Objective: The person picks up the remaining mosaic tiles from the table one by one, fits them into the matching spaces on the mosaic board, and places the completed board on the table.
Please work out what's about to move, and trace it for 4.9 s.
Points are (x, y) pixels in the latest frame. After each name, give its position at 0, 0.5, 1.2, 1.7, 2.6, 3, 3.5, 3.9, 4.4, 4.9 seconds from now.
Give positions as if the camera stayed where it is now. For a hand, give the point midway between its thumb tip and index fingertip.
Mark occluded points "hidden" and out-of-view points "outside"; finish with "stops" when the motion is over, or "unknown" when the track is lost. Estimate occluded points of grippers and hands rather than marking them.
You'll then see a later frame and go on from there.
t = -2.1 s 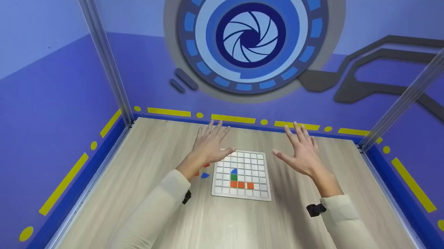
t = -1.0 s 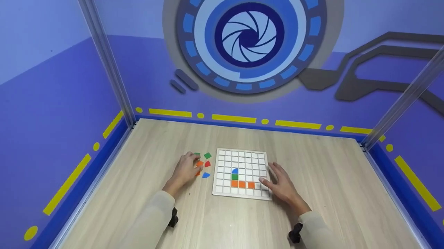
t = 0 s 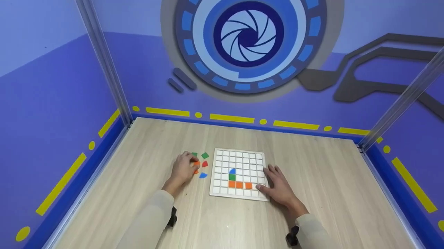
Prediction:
orange square tile: (196, 164) (197, 164) (196, 164) (196, 163) (235, 167) (241, 173) stops
left hand: (202, 165) (201, 166) (202, 165) (201, 165) (240, 166) (246, 171) stops

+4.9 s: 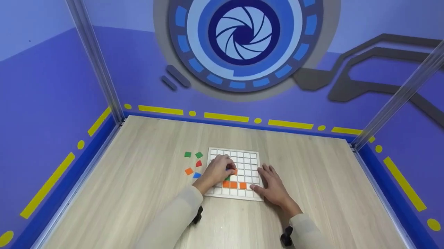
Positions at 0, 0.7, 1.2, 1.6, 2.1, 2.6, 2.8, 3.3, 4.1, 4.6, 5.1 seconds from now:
red quarter-circle tile: (199, 164) (199, 164) (199, 164) (199, 164) (203, 164) (203, 164) (203, 164) (218, 161) (240, 169) stops
left hand: (238, 172) (237, 171) (218, 163) (204, 165) (202, 165) (206, 166) (205, 166) (220, 162) (243, 172) stops

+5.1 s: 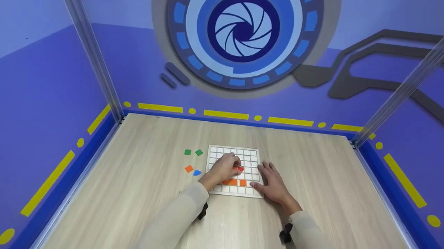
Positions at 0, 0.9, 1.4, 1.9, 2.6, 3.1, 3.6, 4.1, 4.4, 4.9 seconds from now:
left hand: (243, 172) (243, 171) (244, 171) (243, 171) (242, 169) (240, 169) (239, 169) (232, 159) (215, 154) (202, 156)

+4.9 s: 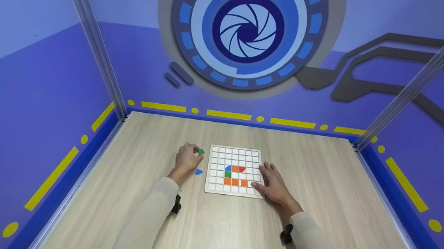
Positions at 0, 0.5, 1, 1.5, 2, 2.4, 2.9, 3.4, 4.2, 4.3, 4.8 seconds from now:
green square tile: (201, 151) (200, 151) (200, 151) (201, 152) (220, 148) (241, 162) stops
left hand: (204, 155) (204, 154) (203, 152) (205, 154) (221, 149) (244, 161) (244, 163) (243, 165) (220, 157) (214, 158) (202, 173)

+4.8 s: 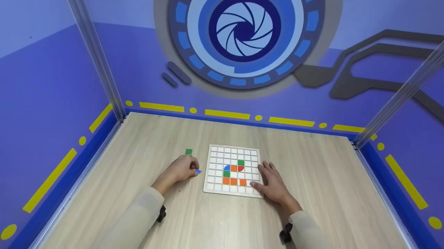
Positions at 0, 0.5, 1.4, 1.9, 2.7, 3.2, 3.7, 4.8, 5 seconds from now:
blue quarter-circle tile: (198, 172) (200, 167) (232, 155) (240, 156) stops
left hand: (200, 173) (203, 170) (234, 153) (243, 154) (241, 156) (240, 157) (229, 153) (193, 170) (194, 169)

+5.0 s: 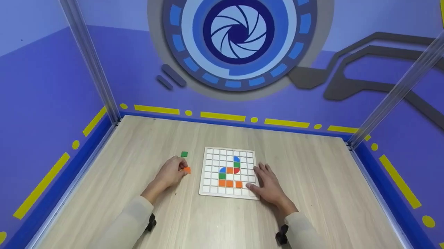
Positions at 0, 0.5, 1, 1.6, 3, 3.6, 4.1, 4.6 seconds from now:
orange square tile: (187, 170) (212, 157) (229, 158) stops
green square tile: (185, 154) (185, 154) (185, 154) (185, 154) (184, 154) (188, 156) (219, 153) (223, 158)
left hand: (190, 171) (215, 157) (232, 156) (236, 158) (189, 152) (192, 155) (221, 153) (226, 157)

